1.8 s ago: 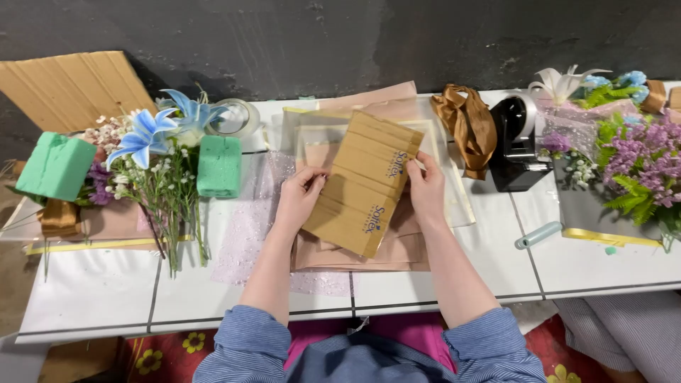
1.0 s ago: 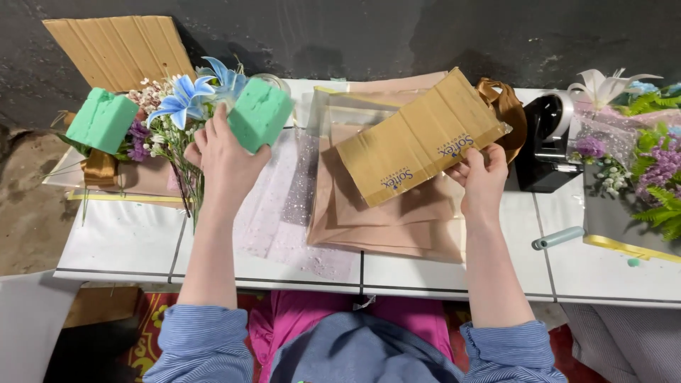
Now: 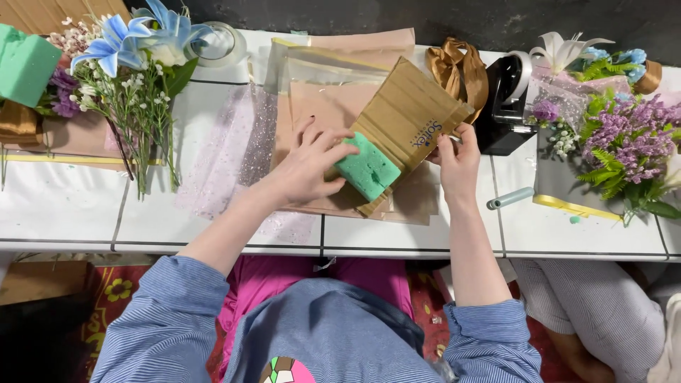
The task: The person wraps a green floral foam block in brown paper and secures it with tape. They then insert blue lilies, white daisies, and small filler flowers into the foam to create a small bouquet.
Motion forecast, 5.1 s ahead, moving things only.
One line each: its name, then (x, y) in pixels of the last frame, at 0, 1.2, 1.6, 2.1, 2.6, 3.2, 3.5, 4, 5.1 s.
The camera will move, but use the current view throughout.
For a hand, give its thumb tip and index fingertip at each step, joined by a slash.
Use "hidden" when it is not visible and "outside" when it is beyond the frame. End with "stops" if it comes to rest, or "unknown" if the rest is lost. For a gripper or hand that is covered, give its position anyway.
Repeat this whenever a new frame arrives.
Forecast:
brown cardboard piece with printed logo: (410, 126) (359, 165) (379, 160) (416, 150) (364, 198) (362, 210) (360, 200) (350, 204) (345, 210)
green floral foam block: (367, 167) hidden (366, 166) (344, 144) (351, 122) (377, 172) (383, 172) (378, 171) (376, 169)
left hand: (340, 184)/(356, 149) (349, 188)/(341, 171) (333, 195)/(328, 167) (352, 177)/(322, 108) (356, 177)/(342, 84) (364, 204)/(374, 152) (354, 186)/(382, 154) (354, 187)/(376, 153) (353, 180)/(378, 136)
right hand: (445, 136)/(446, 127) (365, 208)/(382, 180) (370, 192)/(407, 164) (471, 145)/(474, 131) (394, 230)/(381, 213) (425, 191)/(421, 157) (414, 153)/(415, 132) (379, 187)/(396, 146) (380, 197)/(398, 146)

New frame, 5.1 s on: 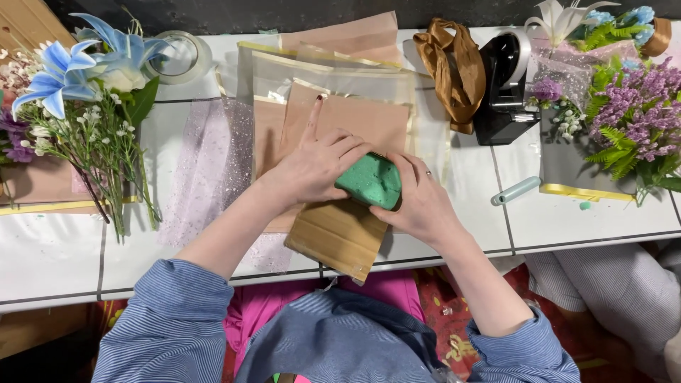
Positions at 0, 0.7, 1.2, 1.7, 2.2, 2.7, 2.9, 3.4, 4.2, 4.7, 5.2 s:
brown cardboard piece with printed logo: (340, 229) (341, 229) (354, 214) (367, 201) (366, 197) (361, 198) (359, 196) (363, 189) (362, 186) stops
green floral foam block: (369, 181) (372, 181) (370, 179) (370, 177) (367, 172) (359, 173) (356, 170) (362, 165) (363, 165) (361, 163) hidden
left hand: (346, 194)/(367, 146) (340, 195)/(364, 151) (342, 196)/(361, 149) (346, 201)/(356, 148) (359, 199)/(354, 144) (329, 205)/(344, 137) (334, 209)/(342, 132) (340, 219)/(336, 138) (342, 213)/(337, 157) (348, 211)/(346, 156) (348, 206)/(344, 160)
right hand: (377, 210)/(390, 155) (355, 284)/(353, 277) (384, 224)/(384, 216) (386, 214)/(393, 146) (387, 195)/(384, 174) (385, 196)/(381, 179) (384, 195)/(378, 175) (387, 184)/(384, 169) (378, 192)/(388, 140) (380, 183)/(385, 151) (382, 176)/(384, 160)

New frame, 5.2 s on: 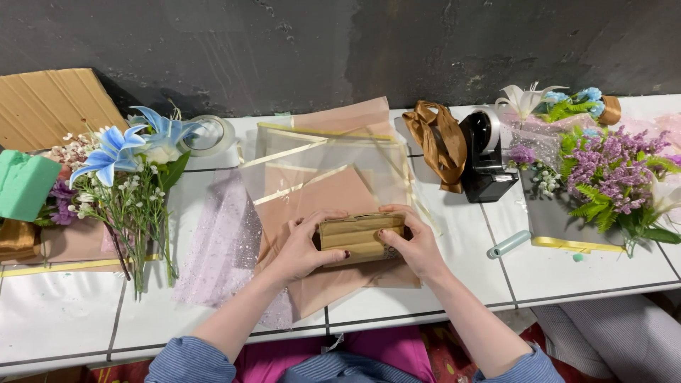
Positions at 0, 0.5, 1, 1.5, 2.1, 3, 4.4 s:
brown cardboard piece with printed logo: (362, 237) (358, 241) (359, 239) (360, 238) (362, 240) (366, 197) (363, 225)
left hand: (350, 260)/(345, 218) (349, 242)/(345, 219) (347, 227)/(345, 219) (350, 223)/(349, 220) (348, 222)/(348, 217) (360, 253)/(360, 184) (346, 248)/(354, 224)
right hand: (379, 232)/(381, 217) (381, 221)/(379, 214) (373, 225)/(378, 202) (377, 221)/(378, 210) (375, 220)/(372, 210) (372, 235)/(369, 227) (375, 247)/(371, 223)

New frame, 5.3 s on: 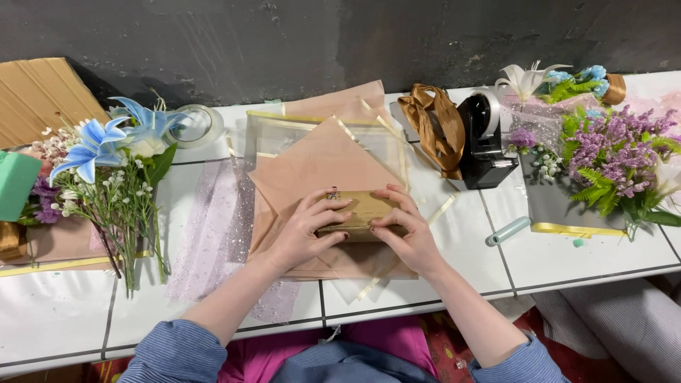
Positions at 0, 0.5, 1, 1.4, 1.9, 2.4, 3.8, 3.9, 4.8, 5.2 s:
strip of clear tape: hidden hidden hidden hidden hidden hidden hidden hidden (504, 177) (489, 196)
left hand: (348, 234)/(350, 219) (346, 236)/(348, 219) (337, 243)/(331, 181) (337, 249)/(343, 198) (346, 233)/(346, 216) (339, 232)/(342, 220) (350, 233)/(356, 216) stops
right hand: (369, 228)/(369, 223) (360, 237)/(362, 202) (368, 236)/(368, 198) (370, 245)/(366, 215) (368, 238)/(365, 216) (359, 235)/(362, 206) (495, 151)/(508, 155) (500, 149)/(508, 154) (504, 191)/(502, 196) (485, 200)/(488, 208)

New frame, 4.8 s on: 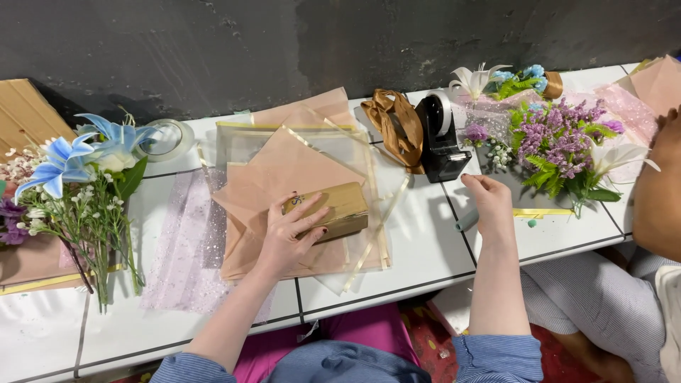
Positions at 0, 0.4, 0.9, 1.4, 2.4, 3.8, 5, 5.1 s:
strip of clear tape: (460, 165) (448, 183) (380, 203) (348, 211) (348, 212) hidden hidden hidden
strip of clear tape: hidden hidden hidden hidden hidden (453, 176) (309, 209) (308, 212)
left hand: (324, 228)/(326, 211) (324, 229)/(327, 212) (323, 227)/(327, 210) (323, 226)/(327, 209) (324, 226)/(327, 209) (324, 229)/(326, 212) (306, 239)/(302, 223) (305, 239)/(300, 225)
right hand: (461, 177)/(461, 183) (445, 187)/(448, 195) (386, 207)/(388, 208) (351, 213)/(358, 216) (350, 223)/(351, 198) (452, 178)/(460, 182) (324, 223)/(336, 189) (322, 222)/(337, 179)

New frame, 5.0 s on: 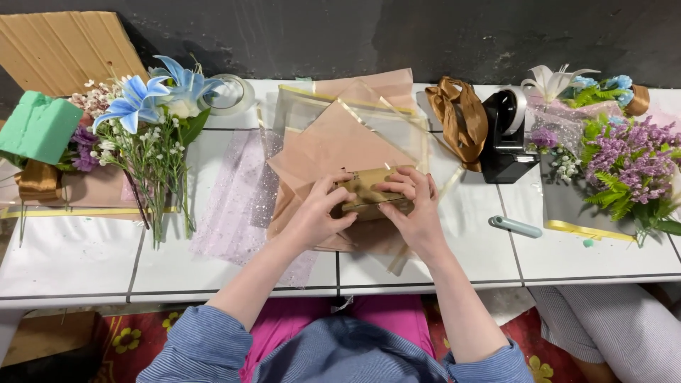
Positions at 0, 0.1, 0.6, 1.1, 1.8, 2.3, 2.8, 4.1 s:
strip of clear tape: (365, 188) (364, 191) (360, 203) (359, 202) (358, 199) (360, 197) (357, 214) hidden
left hand: (354, 217)/(353, 201) (352, 217)/(351, 203) (355, 217)/(352, 201) (355, 217)/(352, 199) (354, 217)/(353, 199) (354, 218)/(360, 192) stops
right hand: (378, 205)/(397, 173) (378, 203)/(401, 163) (369, 205)/(369, 210) (366, 204)/(369, 211) (363, 201)/(367, 214) (366, 201)/(369, 216) (366, 213)/(365, 215) (414, 217)/(404, 223)

